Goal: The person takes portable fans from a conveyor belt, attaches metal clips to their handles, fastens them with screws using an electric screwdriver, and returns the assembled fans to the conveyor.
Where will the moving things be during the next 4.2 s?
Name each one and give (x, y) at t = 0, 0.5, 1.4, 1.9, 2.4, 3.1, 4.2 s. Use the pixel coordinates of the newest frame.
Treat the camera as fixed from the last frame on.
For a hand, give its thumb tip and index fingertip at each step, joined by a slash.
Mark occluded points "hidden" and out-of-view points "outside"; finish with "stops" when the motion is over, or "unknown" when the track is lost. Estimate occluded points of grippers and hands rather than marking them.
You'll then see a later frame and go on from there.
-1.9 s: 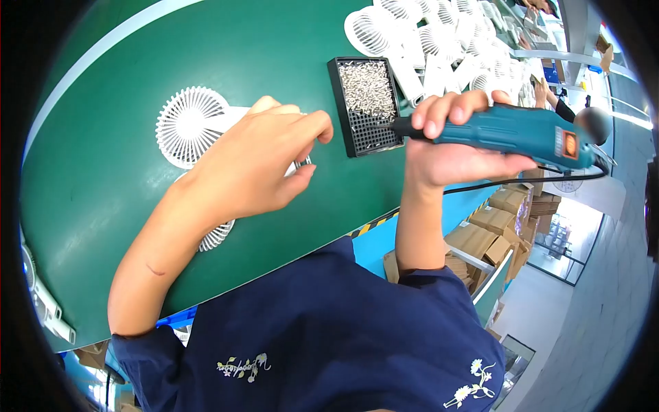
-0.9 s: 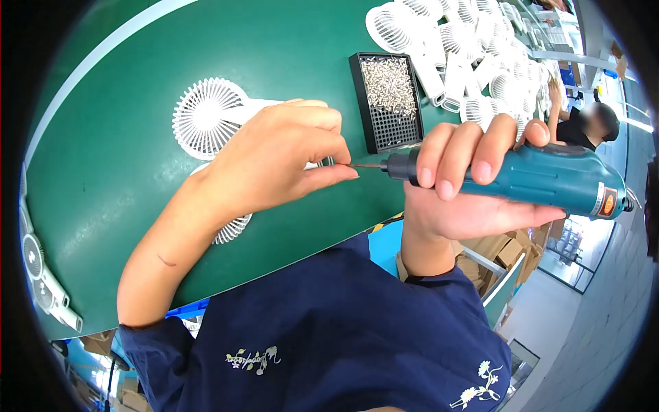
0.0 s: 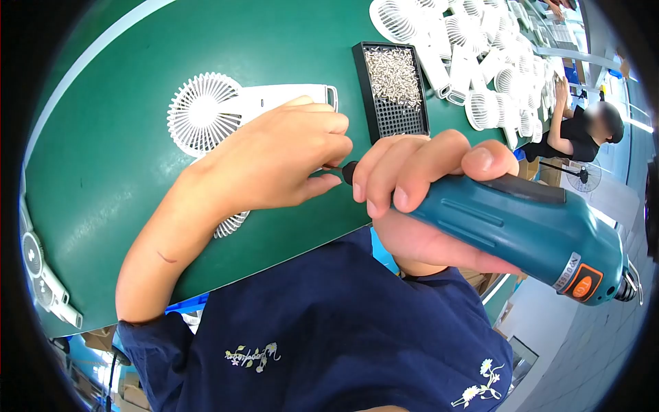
teal electric screwdriver: (499, 227) (492, 249) (526, 344) (569, 359) (386, 165) (372, 150) (367, 144)
white handheld fan: (247, 111) (247, 111) (258, 102) hidden hidden hidden hidden
white handheld fan: (255, 194) (252, 194) (271, 168) hidden hidden hidden hidden
white handheld fan: hidden hidden hidden hidden hidden (71, 230) (66, 181)
left hand: (328, 178)/(318, 164) (326, 184)/(337, 159) (263, 182)/(271, 141) outside unknown
right hand: (480, 253)/(483, 168) (484, 269)/(465, 188) (579, 335)/outside (583, 357)/(544, 409) (420, 157)/(349, 174) (403, 137)/(336, 145) (402, 133)/(329, 148)

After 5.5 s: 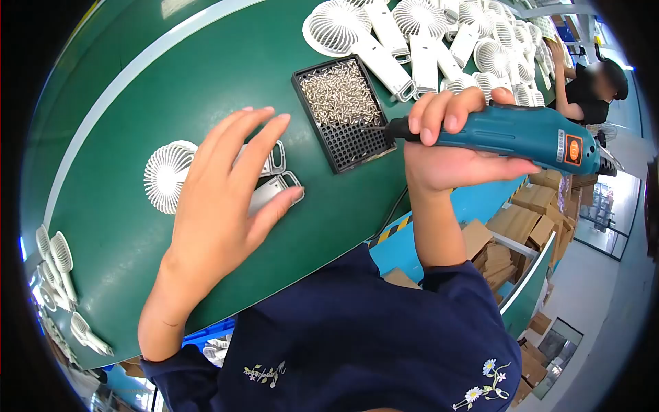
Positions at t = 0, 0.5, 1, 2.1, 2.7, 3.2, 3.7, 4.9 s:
teal electric screwdriver: (505, 136) (468, 130) (469, 140) (441, 72) (387, 46) (496, 122) (491, 131) (415, 156)
white handheld fan: (211, 170) (203, 173) (203, 173) (198, 174) stops
white handheld fan: (242, 206) (242, 222) stops
left hand: (282, 196)/(285, 121) (292, 197)/(298, 170) (295, 200)/(283, 195) (266, 163)/(262, 148) (262, 162)/(258, 148) (264, 162)/(258, 149) (259, 153)/(261, 134) (278, 182)/(266, 170)
right hand: (535, 187)/(506, 86) (557, 152)/(489, 43) (556, 161)/(491, 46) (491, 147)/(350, 17) (465, 120)/(261, 30) (562, 196)/(476, 15) (533, 188)/(452, 84) (497, 241)/(304, 79)

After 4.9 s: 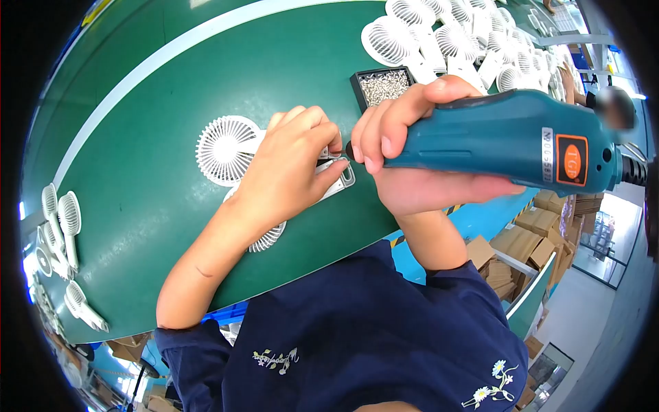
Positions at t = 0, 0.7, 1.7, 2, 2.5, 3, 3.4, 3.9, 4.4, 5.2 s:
teal electric screwdriver: (489, 142) (475, 160) (524, 173) (522, 169) (513, 189) (507, 169) (493, 140) (489, 150) (531, 143) (513, 125)
white handheld fan: (263, 147) (261, 146) (276, 147) (277, 146) (261, 145) stops
left hand: (338, 165)/(331, 152) (342, 163)/(336, 146) (340, 164)/(350, 140) (342, 163)/(349, 143) (352, 184)/(353, 169) (352, 178)/(339, 168) (348, 177)/(339, 169) (351, 173)/(344, 162) (342, 179)/(335, 167) (347, 175)/(341, 163)
right hand: (528, 208)/(437, 80) (496, 210)/(360, 86) (547, 207)/(521, 130) (547, 205)/(520, 128) (553, 242)/(528, 133) (535, 233)/(478, 105) (530, 219)/(413, 88) (523, 209)/(381, 105) (559, 196)/(529, 95) (547, 179)/(504, 84)

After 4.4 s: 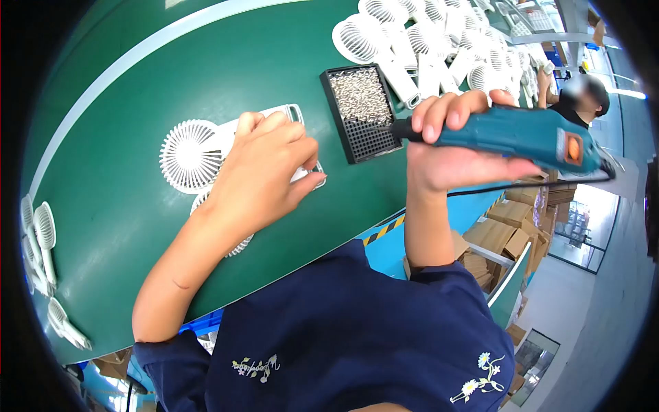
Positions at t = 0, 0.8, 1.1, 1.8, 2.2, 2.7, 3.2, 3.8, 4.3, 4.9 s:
teal electric screwdriver: (505, 136) (487, 119) (487, 143) (480, 179) (462, 205) (459, 231) (441, 180) (385, 188) (373, 181) (373, 182)
white handheld fan: (229, 144) (229, 144) (229, 144) (229, 144) (229, 144) (229, 144) (231, 137) outside outside outside
white handheld fan: (255, 201) (256, 202) (254, 200) (256, 206) (256, 206) (257, 202) (254, 189) (235, 39) outside outside
white handheld fan: hidden hidden hidden hidden hidden hidden (46, 243) (46, 243) (48, 220) (45, 208)
left hand: (311, 179)/(304, 166) (317, 174)/(310, 161) (322, 177)/(319, 162) (319, 194)/(317, 179) (315, 199)/(309, 185) (314, 198)/(309, 185) (263, 203)/(238, 171) unknown
right hand: (535, 187)/(503, 89) (522, 171)/(477, 78) (542, 189)/(486, 80) (520, 236)/(464, 113) (486, 272)/(411, 147) (477, 285)/(412, 172) (478, 191)/(432, 153) (408, 190)/(354, 178) (400, 180)/(347, 169) (403, 185)/(337, 181)

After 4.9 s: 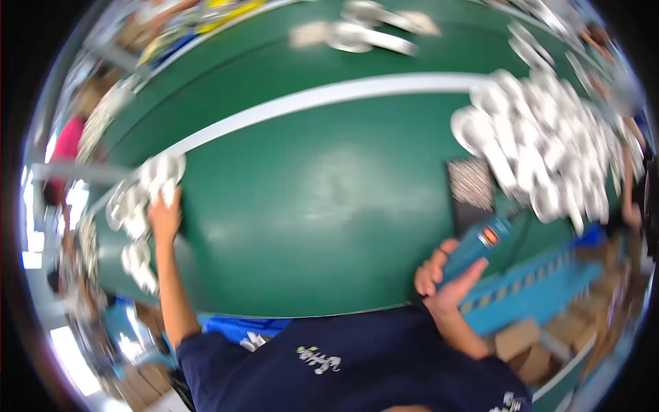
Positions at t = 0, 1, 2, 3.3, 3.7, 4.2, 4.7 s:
teal electric screwdriver: (468, 252) (507, 260) (517, 265) (557, 238) (554, 244) (551, 235) (550, 228)
white handheld fan: (170, 180) (410, 224) (424, 207) (410, 207) (406, 207) stops
white handheld fan: (152, 183) (351, 210) (375, 247) stops
left hand: (178, 197)/(164, 190) (382, 254)/(412, 208) (479, 256)/(494, 206) (441, 245)/(458, 219) (443, 245)/(456, 225) (442, 243)/(447, 235) (443, 241)/(446, 233)
right hand: (489, 259)/(443, 247) (522, 270)/(492, 248) (526, 275)/(502, 253) (570, 277)/(551, 205) (583, 279)/(565, 209) (583, 262)/(560, 198) (582, 259)/(558, 195)

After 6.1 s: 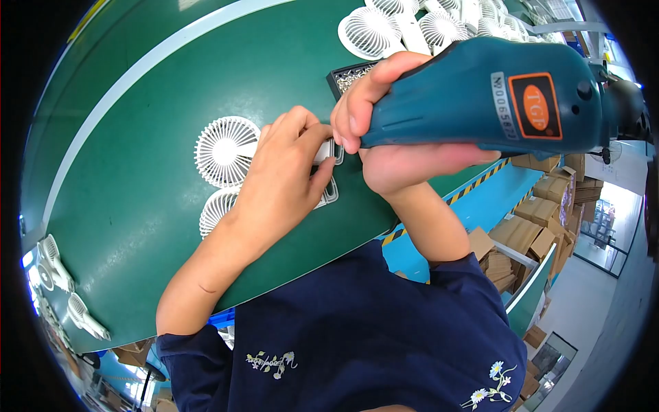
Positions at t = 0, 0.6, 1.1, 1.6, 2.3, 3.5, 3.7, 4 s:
teal electric screwdriver: (484, 101) (499, 113) (495, 110) (497, 134) (466, 190) (517, 163) (510, 156) (505, 156)
left hand: (328, 162)/(324, 142) (328, 153)/(328, 141) (336, 166)/(325, 158) (334, 174)/(328, 167) (324, 173)/(324, 166) (341, 184)/(350, 164) (346, 191)/(348, 175) (345, 193)/(339, 181)
right hand: (512, 183)/(371, 69) (550, 179)/(479, 43) (553, 160)/(468, 42) (546, 189)/(468, 69) (471, 220)/(405, 117) (562, 219)/(530, 107) (565, 194)/(519, 101) (560, 198)/(497, 94)

